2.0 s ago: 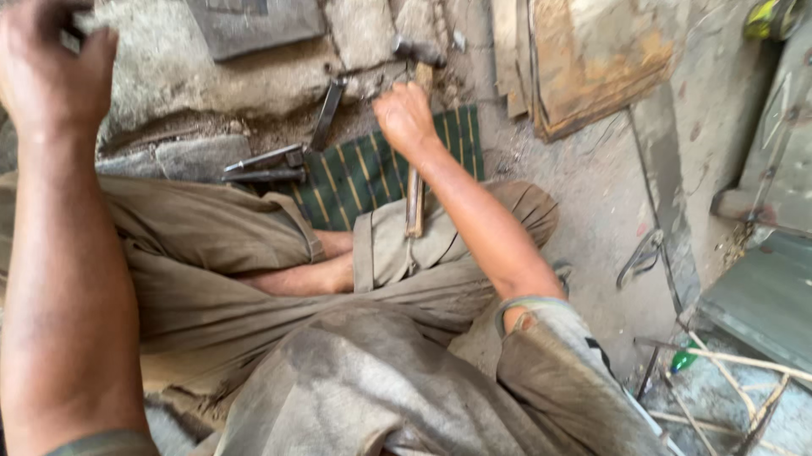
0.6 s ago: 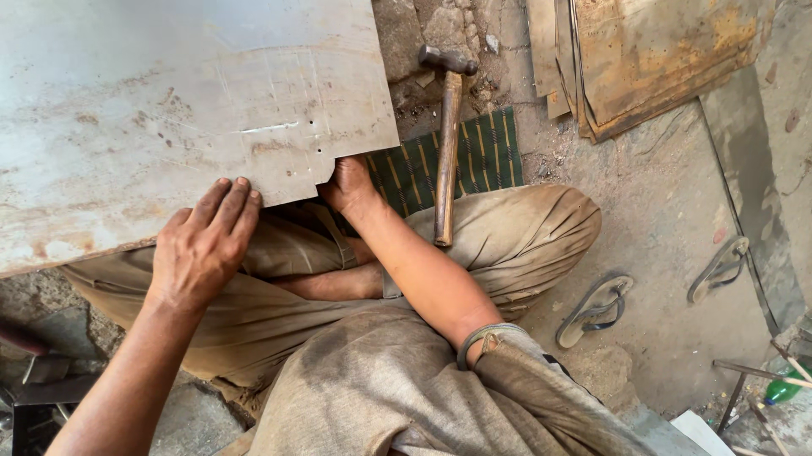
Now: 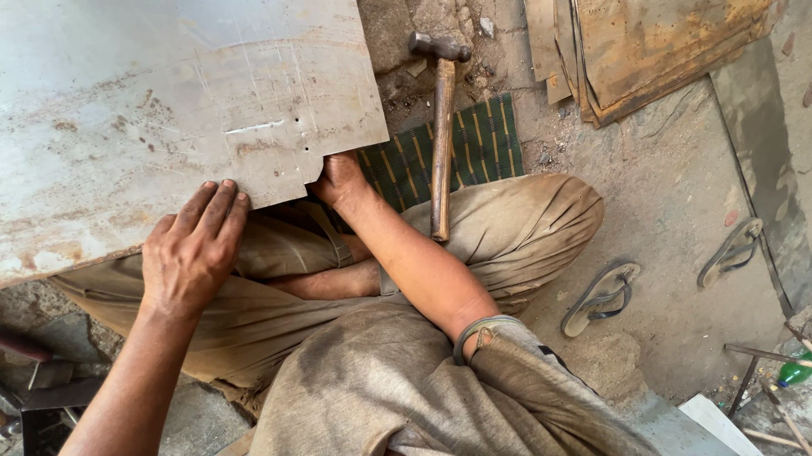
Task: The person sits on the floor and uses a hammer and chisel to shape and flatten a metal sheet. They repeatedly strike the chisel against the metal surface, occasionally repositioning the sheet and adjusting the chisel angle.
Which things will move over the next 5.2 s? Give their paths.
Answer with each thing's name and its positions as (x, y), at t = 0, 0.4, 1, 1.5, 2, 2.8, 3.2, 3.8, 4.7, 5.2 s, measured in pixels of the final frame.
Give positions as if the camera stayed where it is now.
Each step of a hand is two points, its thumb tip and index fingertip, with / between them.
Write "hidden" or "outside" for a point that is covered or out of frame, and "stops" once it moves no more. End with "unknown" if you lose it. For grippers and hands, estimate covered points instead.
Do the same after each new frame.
large grey metal sheet: (188, 114) (189, 114) (173, 114) (179, 108) (185, 110) (185, 111) (78, 103) (99, 137) (120, 169) (128, 164)
left hand: (220, 215)/(238, 194) (225, 215)/(239, 195) (301, 197)/(308, 114) (307, 198)/(312, 107) (312, 195)/(314, 116) (307, 195)/(315, 119) (285, 133)/(278, 59) unknown
right hand: (317, 125)/(296, 119) (316, 130)/(295, 120) (328, 127)/(304, 119) (325, 128)/(307, 120) (314, 158)/(303, 146) (324, 152)/(307, 148) (346, 88)/(323, 65) (275, 146)/(266, 135) (307, 133)/(283, 77) (265, 137)/(230, 83)

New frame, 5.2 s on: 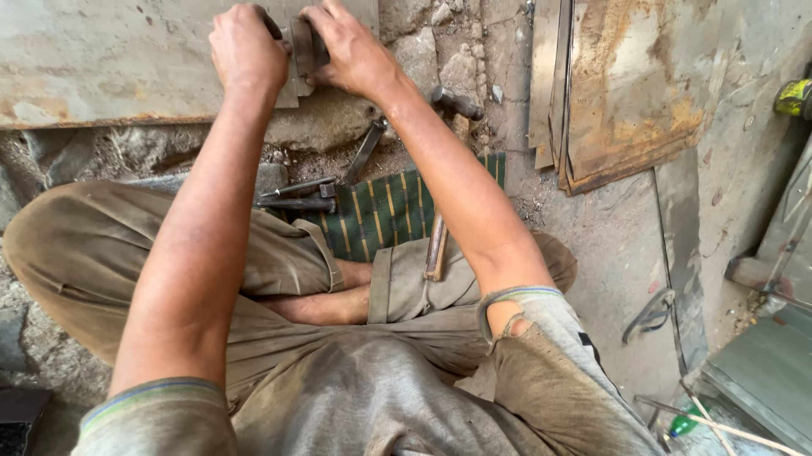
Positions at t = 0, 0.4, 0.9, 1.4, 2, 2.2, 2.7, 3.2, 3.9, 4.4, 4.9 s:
large grey metal sheet: (165, 57) (164, 59) (172, 50) (166, 48) (171, 49) (175, 48) (189, 51) (180, 40) (174, 30) (174, 18) (155, 1)
wooden-handled ball-peen hammer: (440, 218) (440, 218) (446, 170) (378, 88) (353, 68) (384, 111) (434, 228) (434, 228) (434, 228) (464, 193) (544, 91)
small rusty metal strip: (302, 46) (300, 36) (296, 28) (297, 40) (298, 28) (295, 31) (303, 29) (307, 31) (307, 20) (306, 23) (307, 16)
left hand: (264, 36)/(267, 29) (292, 49)/(279, 42) (293, 40)/(272, 38) (296, 49)/(276, 39) (297, 44)/(277, 36) (298, 47)/(274, 38) (307, 44)/(274, 32) (305, 42)/(289, 33) (301, 40)/(282, 36) (307, 32)/(277, 32) (307, 36)/(274, 38)
right hand: (310, 79)/(302, 14) (314, 71)/(298, 13) (441, 151)/(465, 148) (369, 105)/(391, 47) (352, 87)/(361, 43) (393, 100)/(408, 65) (373, 114)/(391, 96) (320, 26)/(323, 3) (331, 27)/outside (439, 192)/(443, 188) (512, 176)/(491, 173)

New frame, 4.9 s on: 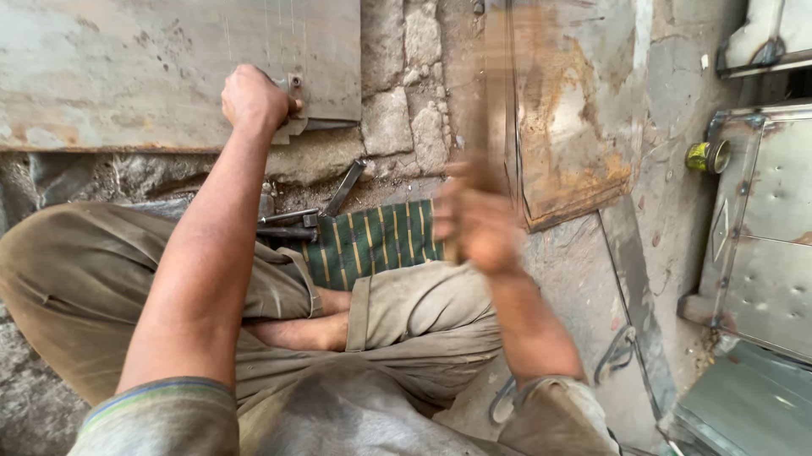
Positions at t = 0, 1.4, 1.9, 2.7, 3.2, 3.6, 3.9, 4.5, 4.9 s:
large grey metal sheet: (171, 73) (179, 88) (176, 93) (180, 91) (181, 94) (182, 95) (179, 99) stops
wooden-handled ball-peen hammer: (482, 120) (348, 140) (355, 131) (346, 133) (355, 121) (362, 123) (384, 141) (343, 162) (396, 196)
small rusty metal strip: (296, 89) hidden (289, 100) (294, 101) (293, 105) (291, 98) (286, 100) (294, 106) (294, 105)
left hand: (296, 103)/(267, 105) (290, 96)/(263, 98) (291, 101)/(270, 104) (292, 100)/(267, 102) (290, 100)/(263, 96) (292, 100)/(264, 99) (285, 108)/(257, 112) (282, 133)/(248, 122) (280, 133)/(249, 121)
right hand: (468, 191)/(452, 191) (363, 171)/(374, 180) (372, 170)/(378, 179) (366, 166)/(369, 176) (374, 161)/(375, 178) (372, 157)/(367, 180) (398, 195)/(387, 200) (361, 199)/(369, 207) (404, 214)/(388, 241)

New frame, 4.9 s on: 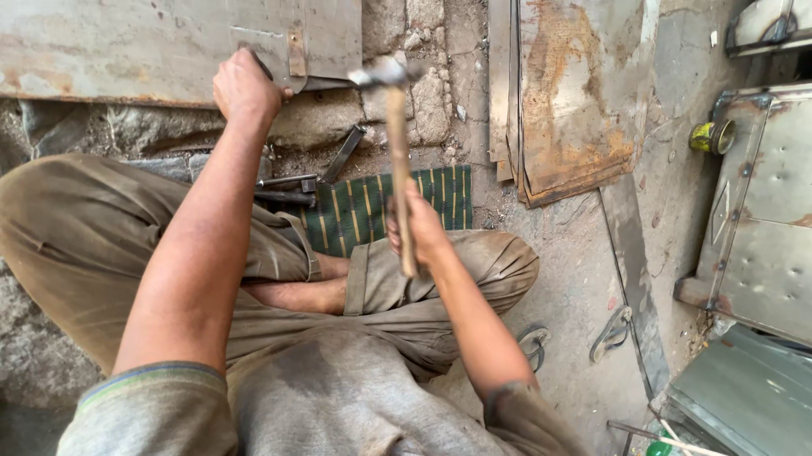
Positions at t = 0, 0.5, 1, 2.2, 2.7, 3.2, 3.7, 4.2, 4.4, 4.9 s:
large grey metal sheet: (171, 48) (184, 44) (182, 38) (174, 30) (159, 21) (163, 28) (164, 46) (163, 50) (150, 26) (177, 21)
wooden-handled ball-peen hammer: (400, 158) (414, 172) (414, 172) (410, 197) (683, 117) (409, 121) (384, 110) (553, 185) (377, 98) (443, 154)
small rusty metal strip: (296, 56) (297, 53) (298, 48) (296, 50) (299, 56) (299, 57) (288, 54) (287, 54) (279, 40) (309, 54)
left hand: (281, 86)/(248, 72) (289, 90)/(255, 72) (288, 89)/(261, 75) (288, 88)/(259, 73) (285, 90)/(253, 70) (281, 89)/(251, 66) (266, 78)/(248, 74) (272, 72)/(238, 69) (275, 73)/(231, 61) (315, 105)/(310, 92)
right hand: (407, 177)/(390, 204) (325, 103)/(338, 86) (318, 94)/(330, 85) (395, 177)/(427, 173) (488, 178)/(488, 151) (397, 177)/(398, 176) (374, 162)/(383, 155) (432, 167)/(414, 150) (382, 155)/(378, 155) (431, 191)/(420, 197)

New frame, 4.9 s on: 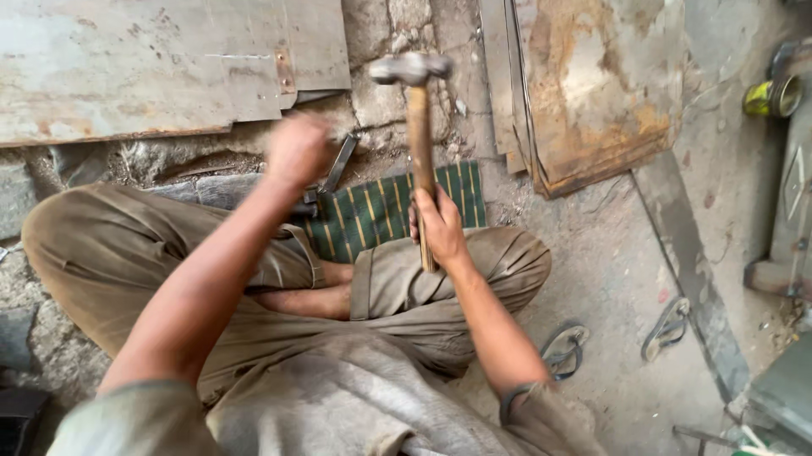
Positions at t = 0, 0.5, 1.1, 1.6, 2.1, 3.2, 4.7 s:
large grey metal sheet: (167, 63) (170, 80) (177, 75) (167, 73) (166, 40) hidden (273, 53)
wooden-handled ball-peen hammer: (420, 149) (702, 206) (533, 141) (353, 125) (421, 191) (437, 185) (451, 93)
left hand: (304, 120)/(299, 108) (249, 114)/(275, 94) (252, 108)/(276, 85) (241, 119)/(269, 91) (95, 161)/(85, 97) outside (244, 92)/(189, 95)
right hand: (420, 187)/(412, 195) (711, 214)/(687, 154) (415, 174)/(402, 161) (380, 151)/(374, 176) (392, 172)/(400, 166) unknown

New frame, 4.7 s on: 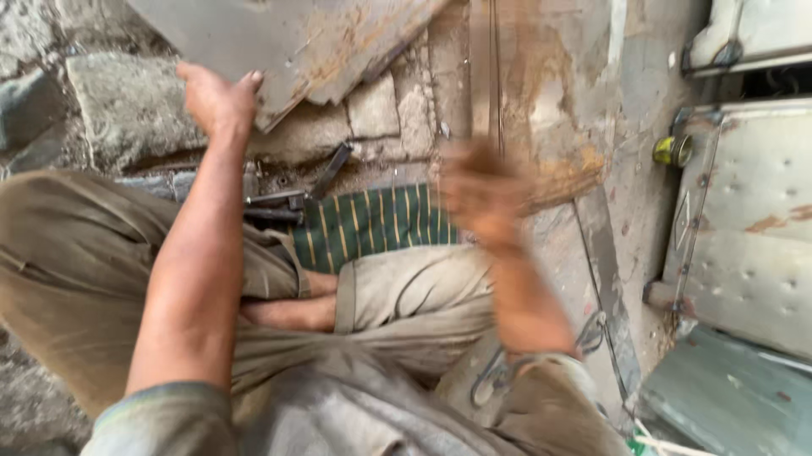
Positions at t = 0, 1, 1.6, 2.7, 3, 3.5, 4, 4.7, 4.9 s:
large grey metal sheet: (289, 41) (291, 59) (271, 83) (254, 81) (259, 56) (230, 12) (264, 54) (254, 49) (254, 49)
wooden-handled ball-peen hammer: (480, 114) (627, 137) (376, 128) (412, 198) (412, 198) (412, 198) (412, 198) (412, 198) (393, 221)
thin steel chisel punch: (273, 198) (273, 198) (273, 198) (206, 107) (180, 72) outside (176, 74) (148, 113) (187, 77)
short dark steel tube: hidden hidden hidden hidden (322, 169) (276, 76) hidden hidden hidden
left hand: (254, 73)/(195, 65) (251, 85)/(199, 74) (236, 74)/(211, 82) (224, 97)/(209, 118) (225, 83)/(217, 89) outside (208, 82)/(193, 77) (181, 106)/(171, 101) (184, 74)/(169, 65)
right hand: (473, 183)/(449, 172) (503, 170)/(467, 146) (392, 155)/(385, 175) (301, 191)/(314, 177) (314, 182)/(317, 161) (266, 86)/(282, 67) (337, 80)/(334, 81) (352, 107)/(353, 110) (394, 195)/(407, 191)

